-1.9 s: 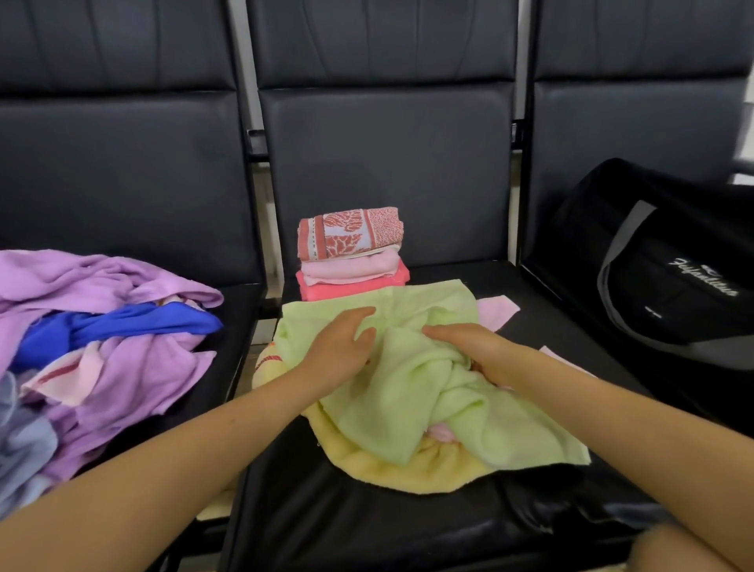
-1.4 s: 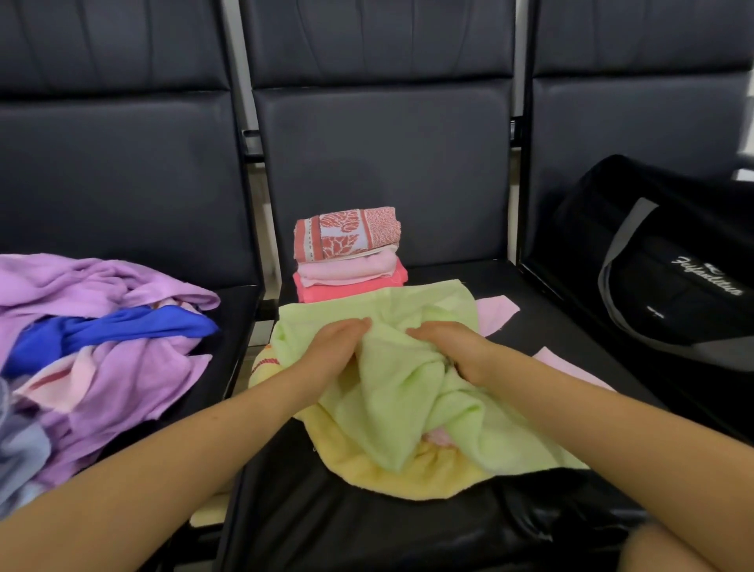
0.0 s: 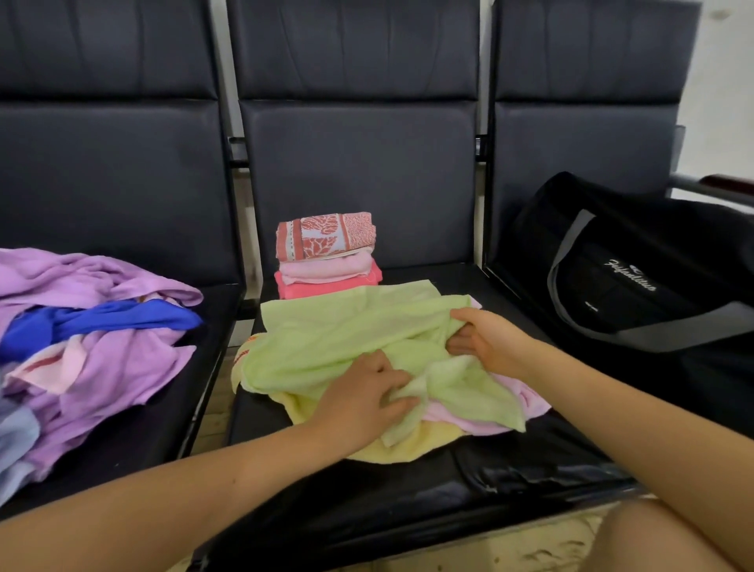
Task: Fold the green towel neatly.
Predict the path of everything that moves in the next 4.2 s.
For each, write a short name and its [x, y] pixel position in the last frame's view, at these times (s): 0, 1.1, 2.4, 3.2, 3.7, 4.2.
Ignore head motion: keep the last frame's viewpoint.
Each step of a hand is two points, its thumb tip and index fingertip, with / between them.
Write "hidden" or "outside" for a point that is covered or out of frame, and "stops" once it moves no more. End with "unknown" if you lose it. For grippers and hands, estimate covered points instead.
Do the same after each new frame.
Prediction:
light green towel: [371, 340] [367, 341] [357, 338] [380, 242] [372, 222] [379, 413]
left hand: [422, 396]/[413, 381] [306, 304]/[319, 305] [287, 304]/[282, 314] [261, 163]/[278, 166] [180, 13]/[149, 8] [253, 272]/[262, 279]
right hand: [448, 316]/[436, 325] [401, 341]/[416, 355] [431, 280]/[429, 286] [475, 125]/[466, 124] outside [470, 266]/[484, 276]

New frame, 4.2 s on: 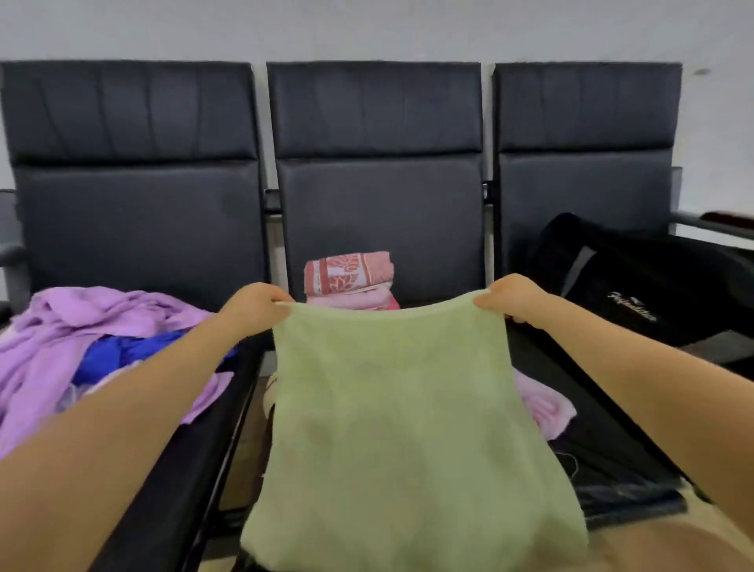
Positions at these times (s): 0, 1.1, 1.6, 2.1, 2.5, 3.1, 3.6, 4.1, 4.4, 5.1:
light green towel: [401, 430] [406, 418] [393, 404] [393, 404] [394, 409] [391, 413] [393, 402] [385, 383] [399, 370] [396, 394]
left hand: [289, 305]/[296, 311] [321, 317]/[309, 303] [284, 419]/[275, 393] [298, 457]/[293, 411] [297, 445]/[306, 431] [279, 467]/[282, 436] [350, 477]/[344, 458] [307, 361]/[318, 352] [305, 330]/[310, 336] [341, 373]/[336, 397]
right hand: [480, 298]/[493, 307] [454, 319]/[458, 310] [373, 447]/[377, 451] [341, 489]/[351, 469] [347, 485]/[355, 471] [354, 487]/[353, 469] [380, 454]/[381, 459] [462, 365]/[469, 381] [492, 334]/[502, 355] [479, 365]/[489, 391]

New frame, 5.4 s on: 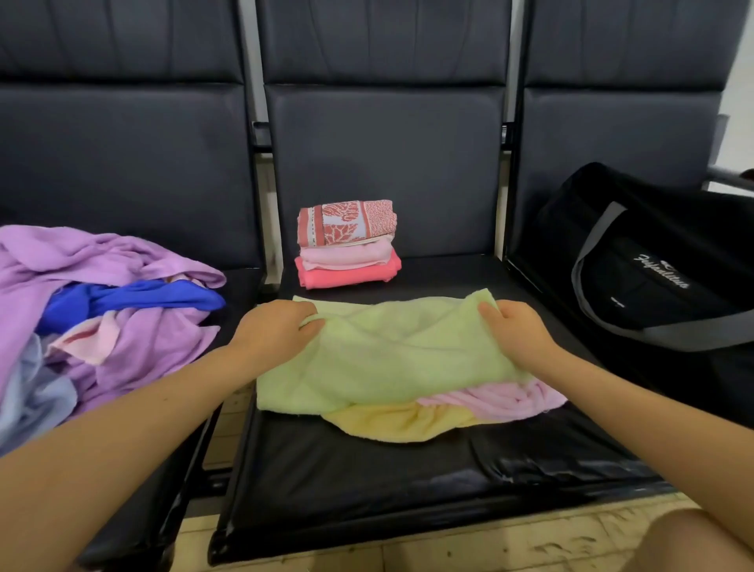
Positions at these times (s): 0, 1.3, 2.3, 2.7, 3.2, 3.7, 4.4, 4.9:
light green towel: [389, 354] [380, 331] [381, 330] [397, 333] [391, 342] [371, 356] [374, 354] [355, 344]
left hand: [321, 314]/[308, 326] [299, 316]/[285, 292] [308, 314]/[284, 300] [304, 306]/[310, 293] [308, 329]/[303, 313] [337, 318]/[342, 320] [349, 317]/[348, 318] [296, 301]/[317, 313]
right hand: [485, 305]/[503, 324] [458, 316]/[492, 311] [451, 318]/[465, 325] [484, 311]/[484, 310] [476, 278]/[478, 275] [396, 306]/[388, 315] [399, 320]/[405, 333] [365, 281]/[364, 296]

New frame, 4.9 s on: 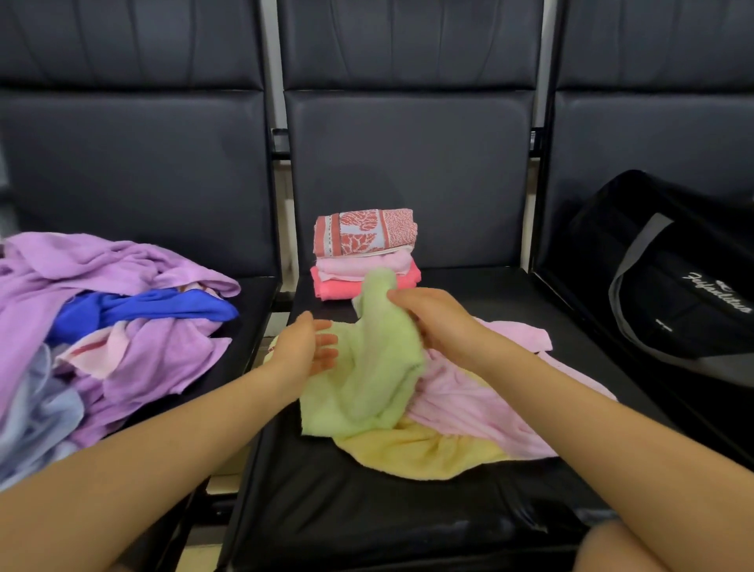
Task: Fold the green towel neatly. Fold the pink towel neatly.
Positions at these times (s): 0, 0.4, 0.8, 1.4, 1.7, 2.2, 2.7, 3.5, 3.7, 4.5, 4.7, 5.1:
light green towel: [371, 366] [342, 376] [333, 372] [343, 341] [342, 320] [378, 271] [372, 203] [370, 215] stops
light pink towel: [477, 403] [477, 403] [477, 403] [477, 403] [477, 403] [477, 403] [477, 403] [477, 403] [494, 399] [449, 382] [428, 378] [428, 347]
left hand: [311, 314]/[332, 326] [327, 322]/[321, 333] [300, 335]/[305, 332] [305, 276]/[352, 293] [320, 266]/[326, 274] [345, 249]/[340, 248] [333, 199]/[318, 178] [381, 312]/[382, 317] [392, 340]/[387, 342] [291, 278]/[293, 285] [284, 297]/[289, 300] [301, 253]/[304, 265]
right hand: [384, 296]/[382, 312] [352, 357]/[366, 364] [318, 378]/[348, 378] [347, 323]/[339, 319] [359, 328]/[352, 323] [402, 294]/[396, 295] [415, 206]/[427, 190] [455, 316]/[463, 325] [450, 350]/[452, 349] [480, 361]/[508, 369] [489, 308]/[475, 309] [536, 234]/[520, 237]

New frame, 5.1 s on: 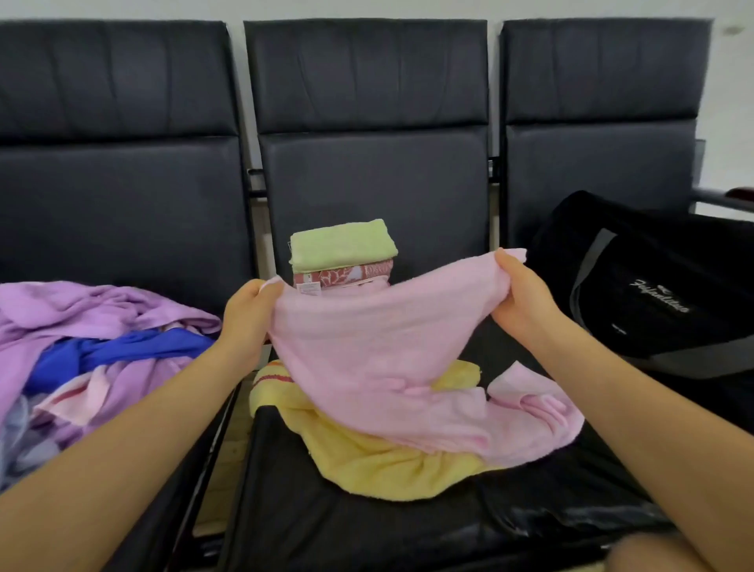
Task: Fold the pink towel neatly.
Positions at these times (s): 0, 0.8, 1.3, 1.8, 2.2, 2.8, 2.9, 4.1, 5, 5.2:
light pink towel: [401, 366] [402, 376] [415, 389] [431, 394] [427, 382] [376, 387] [379, 390] [386, 389] [390, 375] [386, 376]
left hand: [278, 286]/[282, 298] [269, 303]/[277, 307] [361, 362]/[365, 387] [424, 389]/[423, 418] [370, 342]/[384, 343] [345, 383]/[340, 355] [361, 403]/[357, 410] [330, 415]/[318, 439] [306, 348]/[282, 324] [342, 366]/[346, 350]
right hand: [494, 255]/[482, 258] [442, 295]/[447, 283] [439, 350]/[444, 366] [486, 385]/[492, 403] [462, 356]/[478, 378] [389, 370]/[425, 390] [384, 376]/[416, 386] [406, 372]/[421, 378] [422, 355]/[430, 370] [407, 371]/[413, 376]

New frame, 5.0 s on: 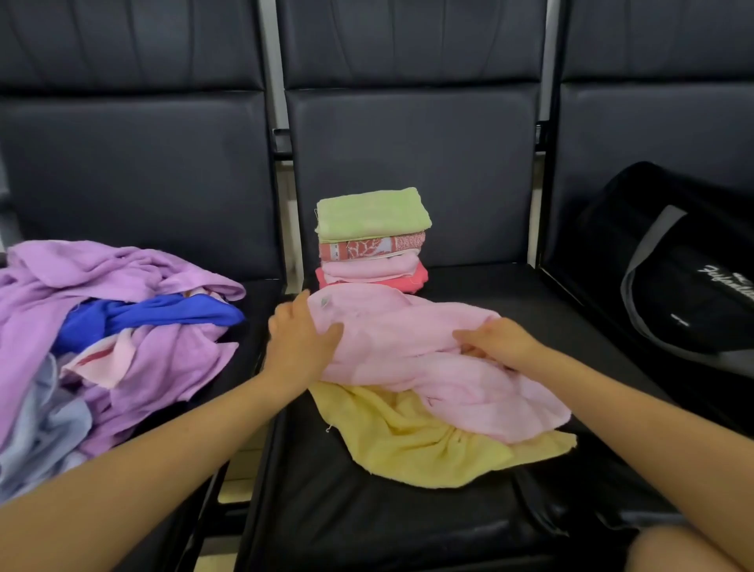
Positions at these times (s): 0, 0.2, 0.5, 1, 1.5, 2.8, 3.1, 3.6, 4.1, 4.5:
light pink towel: [418, 354] [413, 354] [428, 351] [431, 340] [445, 332] [446, 363] [444, 371] [467, 448] [442, 438] [424, 407]
left hand: [332, 322]/[308, 295] [370, 343]/[375, 327] [396, 347]/[408, 341] [449, 371]/[452, 367] [392, 300]/[398, 316] [347, 291]/[361, 301] [302, 309]/[321, 321] [339, 418]/[296, 442] [333, 327]/[326, 346] [358, 306]/[334, 296]
right hand: [454, 336]/[462, 352] [437, 351]/[443, 357] [459, 315]/[460, 329] [466, 334]/[462, 345] [516, 280]/[508, 285] [532, 296]/[525, 294] [590, 233]/[569, 246] [580, 414]/[589, 414] [463, 315]/[461, 320] [416, 314]/[438, 312]

